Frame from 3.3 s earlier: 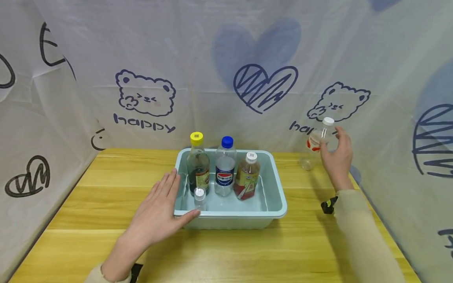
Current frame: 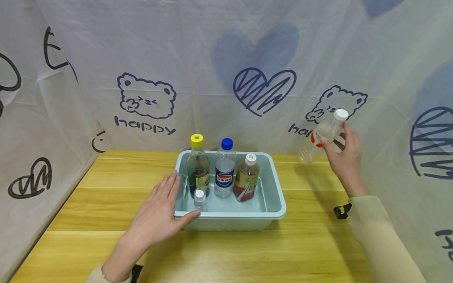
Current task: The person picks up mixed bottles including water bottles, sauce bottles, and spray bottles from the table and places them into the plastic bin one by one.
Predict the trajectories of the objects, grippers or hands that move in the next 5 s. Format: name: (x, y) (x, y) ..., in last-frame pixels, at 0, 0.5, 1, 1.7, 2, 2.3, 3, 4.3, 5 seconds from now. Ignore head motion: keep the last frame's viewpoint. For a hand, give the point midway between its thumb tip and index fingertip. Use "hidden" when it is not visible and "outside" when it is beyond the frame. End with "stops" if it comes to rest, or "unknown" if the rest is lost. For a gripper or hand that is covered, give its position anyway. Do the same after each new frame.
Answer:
clear water bottle with red label and white cap: (321, 138) (322, 135) (321, 135) (312, 136) (309, 139) (301, 145) (280, 160) (246, 181) (230, 188)
right hand: (325, 130) (325, 127) (325, 128) (320, 128) (317, 132) (311, 137) (289, 150) (252, 171) (233, 179)

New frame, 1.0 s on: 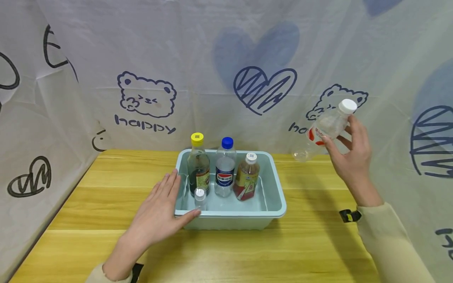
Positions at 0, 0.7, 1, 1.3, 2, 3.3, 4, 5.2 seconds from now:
clear water bottle with red label and white cap: (321, 134) (312, 135) (310, 138) (302, 144) (280, 159) (247, 180) (231, 187) (226, 194)
right hand: (326, 127) (320, 127) (318, 131) (312, 136) (289, 149) (253, 170) (234, 177) (229, 183)

